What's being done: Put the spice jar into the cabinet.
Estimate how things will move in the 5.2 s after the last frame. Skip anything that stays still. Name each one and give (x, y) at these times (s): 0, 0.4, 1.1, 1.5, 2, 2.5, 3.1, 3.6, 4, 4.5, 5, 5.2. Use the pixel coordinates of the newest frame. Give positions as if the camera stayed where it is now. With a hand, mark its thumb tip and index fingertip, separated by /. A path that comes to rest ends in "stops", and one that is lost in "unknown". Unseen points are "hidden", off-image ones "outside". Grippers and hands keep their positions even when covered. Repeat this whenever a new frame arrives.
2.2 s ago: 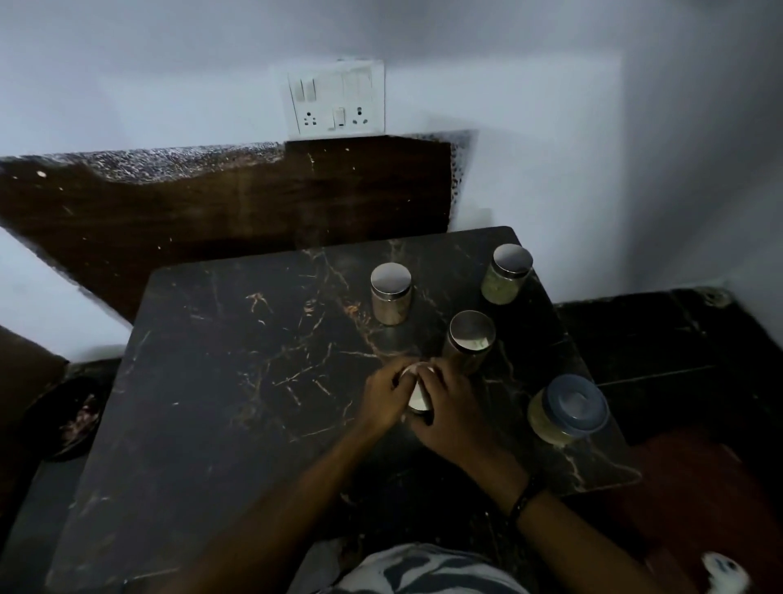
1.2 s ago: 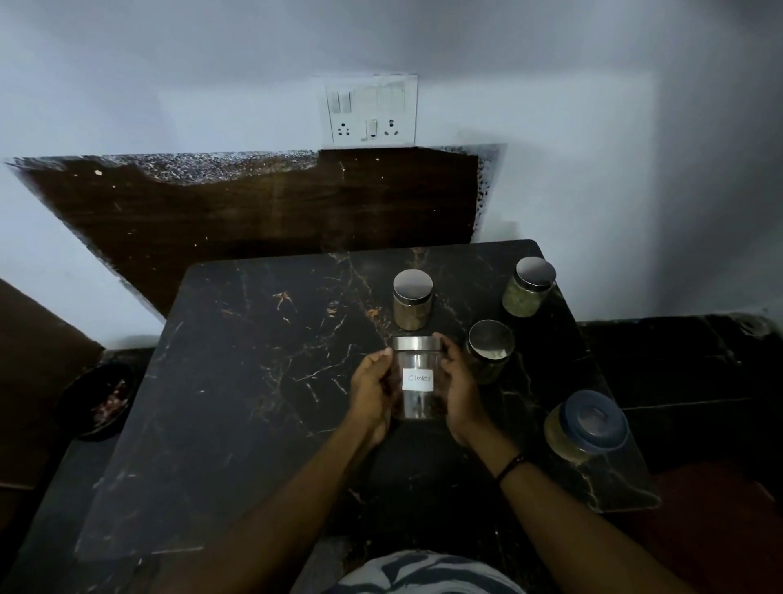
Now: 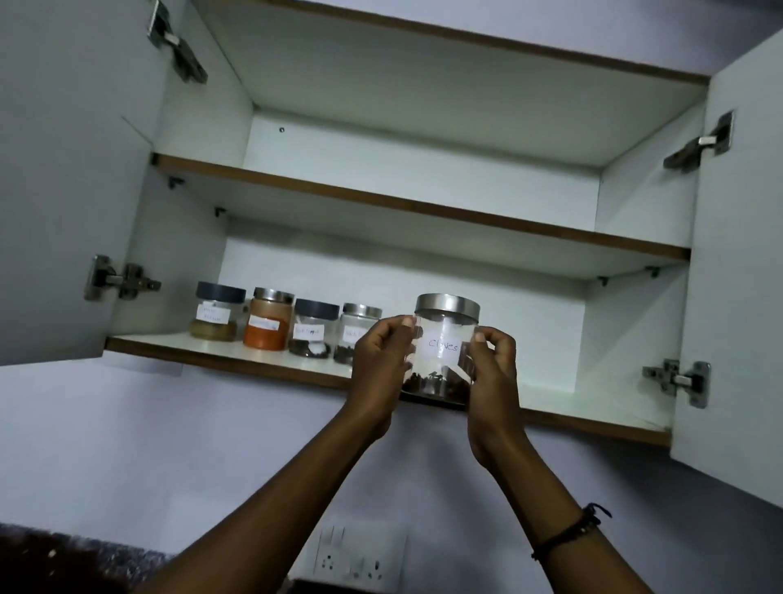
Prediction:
steel-lidded jar labeled Cloves: (440, 349) (426, 323) (407, 339) (402, 340) stops
steel-lidded jar of cinnamon: outside outside outside outside outside outside outside outside outside outside (475, 399) (474, 359)
left hand: (407, 320)/(418, 320) (398, 298)/(403, 305) (388, 337)/(392, 326) (385, 341)/(387, 328) (413, 406)/(421, 397) outside outside outside outside outside (448, 363)/(446, 371) (449, 326)/(448, 339)
right hand: (475, 335)/(469, 331) (452, 313)/(446, 317) (417, 355)/(412, 342) (420, 362)/(415, 358) (428, 419)/(424, 413) outside outside outside outside outside (508, 387)/(507, 386) (503, 344)/(500, 353)

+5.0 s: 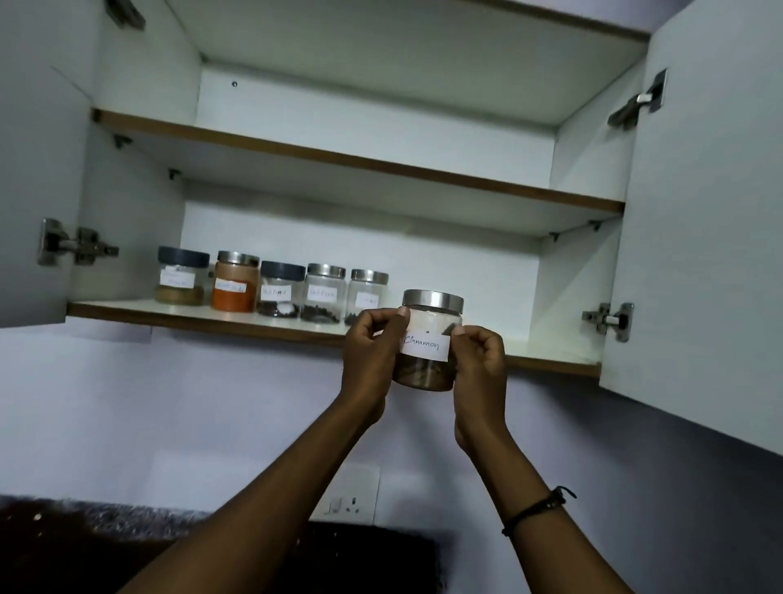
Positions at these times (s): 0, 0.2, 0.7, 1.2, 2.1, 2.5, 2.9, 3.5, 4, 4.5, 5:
steel-lidded jar of cinnamon: (428, 340) (429, 308) (421, 295) (411, 301) hidden hidden hidden hidden hidden (407, 300) (407, 300)
steel-lidded jar of cinnamon: outside outside outside outside outside outside outside outside outside (436, 509) (451, 338)
left hand: (404, 311)/(403, 319) (407, 278)/(407, 291) (407, 302)/(416, 295) (407, 305)/(406, 302) outside outside outside outside outside (414, 483)/(407, 470) (435, 311)/(425, 310)
right hand: (457, 329)/(457, 328) (455, 293)/(453, 302) (435, 303)/(430, 301) (418, 318)/(420, 315) outside outside outside outside outside (467, 509)/(462, 493) (480, 331)/(473, 328)

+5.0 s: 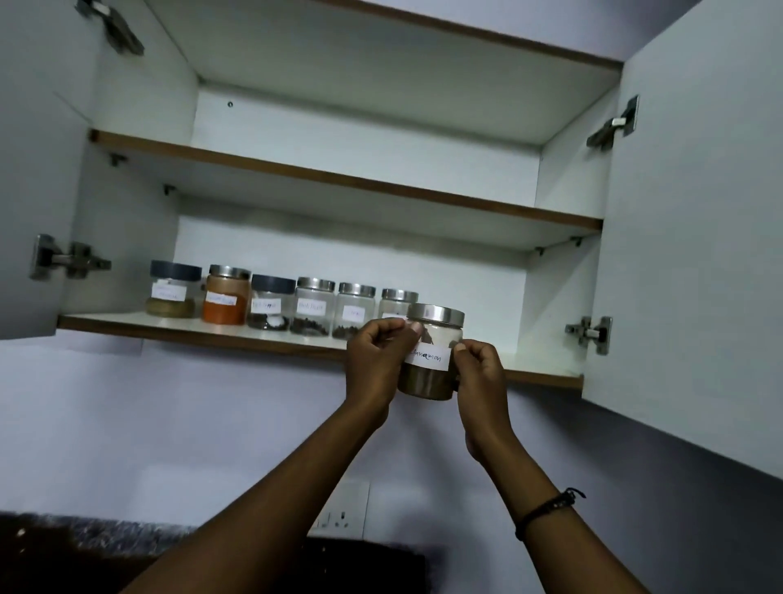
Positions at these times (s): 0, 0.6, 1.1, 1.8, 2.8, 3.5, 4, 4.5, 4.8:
steel-lidded jar of cinnamon: (431, 353) (447, 312) (440, 320) stops
dark-lidded jar of coriander powder: hidden hidden hidden hidden outside outside outside outside (476, 518)
left hand: (415, 327)/(407, 325) (434, 304)/(433, 299) (438, 327)/(440, 321) (460, 385)/(474, 384) outside outside outside outside (440, 478)/(439, 469)
right hand: (459, 346)/(453, 343) (469, 308)/(467, 304) (451, 332)/(449, 327) (465, 388)/(458, 380) outside outside outside outside (499, 518)/(506, 489)

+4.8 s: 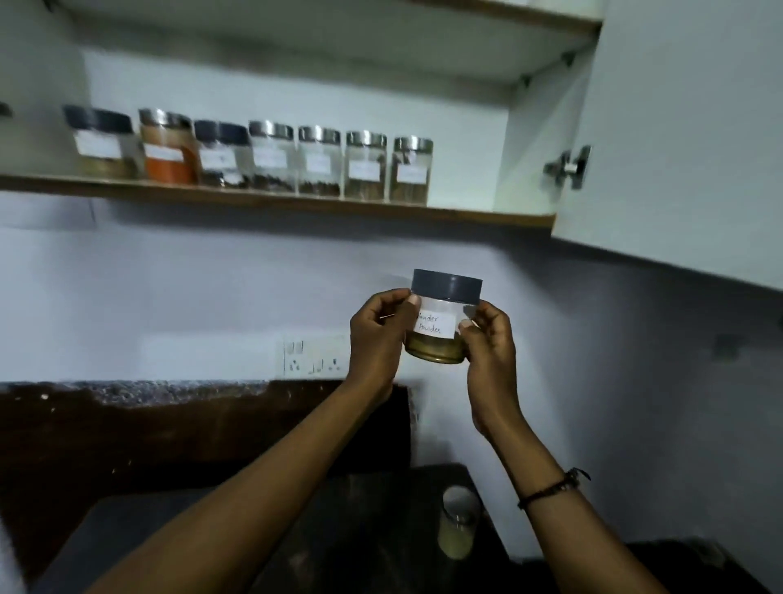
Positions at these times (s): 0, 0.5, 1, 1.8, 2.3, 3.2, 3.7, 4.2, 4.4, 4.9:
dark-lidded jar of coriander powder: (442, 316) (451, 169) (461, 156) (452, 167) stops
steel-lidded jar of green fennel seeds: (459, 523) (459, 523) (459, 523) (459, 523) (459, 523) (464, 502) (460, 508) (450, 462) (450, 432) (439, 314)
left hand: (411, 297)/(410, 291) (426, 154)/(426, 151) (444, 168)/(452, 155) (462, 178)/(458, 175) (469, 241)/(476, 236) (465, 488)/(468, 484) (449, 477)/(457, 484) (433, 441)/(441, 445) (428, 416)/(432, 413) (413, 302)/(415, 297)
right hand: (464, 322)/(471, 299) (480, 168)/(483, 166) (485, 171)/(475, 164) (464, 188)/(465, 182) (476, 245)/(471, 240) (449, 511)/(466, 480) (442, 506)/(468, 483) (459, 462)/(479, 430) (471, 426)/(479, 420) (462, 303)/(463, 312)

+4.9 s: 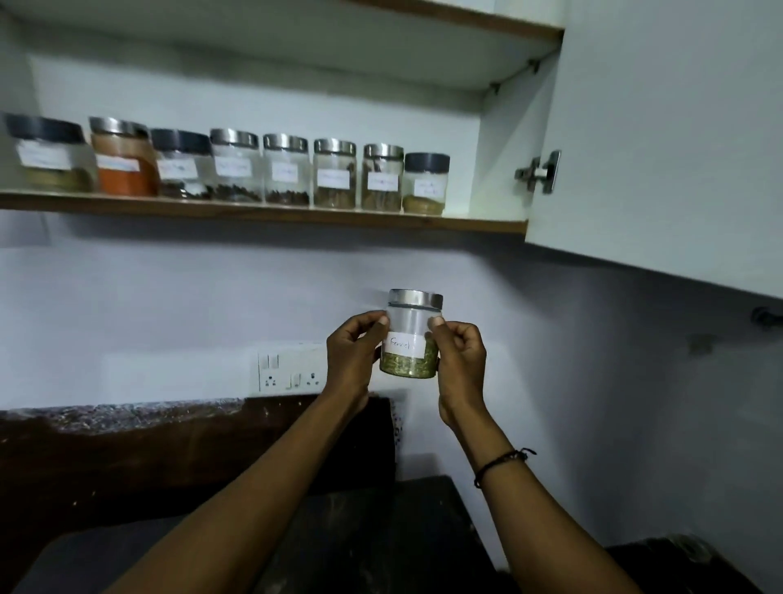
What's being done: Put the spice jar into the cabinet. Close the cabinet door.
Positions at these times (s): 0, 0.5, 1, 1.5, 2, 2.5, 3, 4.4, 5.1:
steel-lidded jar of green fennel seeds: (411, 334) (425, 215) (485, 141) (484, 150) (483, 163) (487, 149) (487, 149) hidden hidden
wood-grain cabinet door with white inside: (667, 145) (667, 145) (667, 145) (667, 145) (667, 145) (667, 145) (667, 145) outside (493, 16)
left hand: (385, 322)/(388, 316) (400, 223)/(402, 224) (455, 163)/(460, 155) (484, 186)/(478, 174) (488, 189)/(469, 181) (506, 164)/(498, 160) outside outside (280, 73)/(266, 32)
right hand: (436, 321)/(438, 331) (451, 246)/(453, 228) (503, 170)/(505, 163) (486, 184)/(488, 182) (482, 193)/(489, 189) (490, 185)/(490, 181) (724, 9)/outside outside (281, 132)/(294, 78)

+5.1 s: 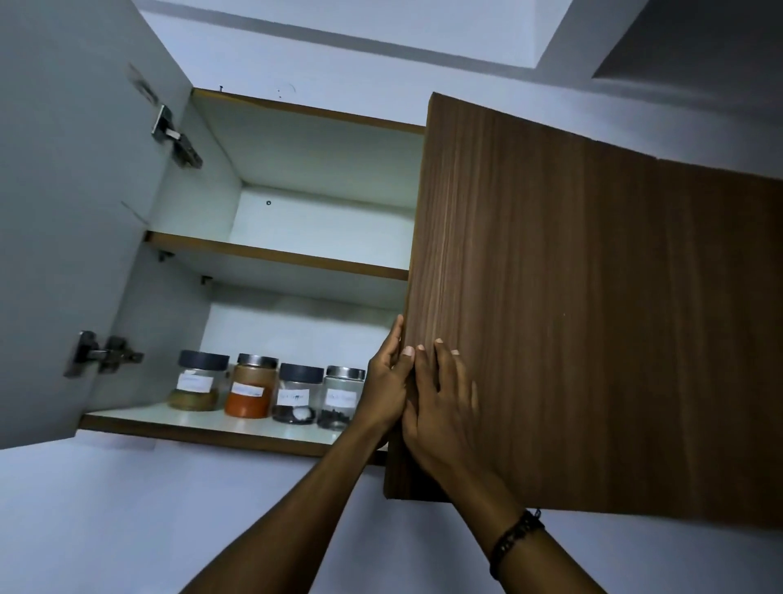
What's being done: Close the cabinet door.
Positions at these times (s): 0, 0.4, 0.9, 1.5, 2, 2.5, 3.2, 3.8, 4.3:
wood-grain cabinet door with white inside: (593, 318) (555, 322) (543, 323) hidden hidden hidden (568, 317) stops
wood-grain cabinet door with white inside: (73, 227) (73, 227) (73, 227) (73, 227) outside outside (255, 248) (264, 275) (265, 274)
left hand: (410, 347)/(401, 317) (400, 351)/(393, 326) (390, 363)/(386, 338) outside outside outside (334, 371)/(330, 323) (396, 409)/(376, 354) (396, 418)/(381, 361)
right hand: (406, 393)/(421, 350) (395, 393)/(410, 348) (382, 394)/(398, 352) outside outside outside (349, 368)/(351, 327) (388, 377)/(380, 378) (379, 386)/(373, 395)

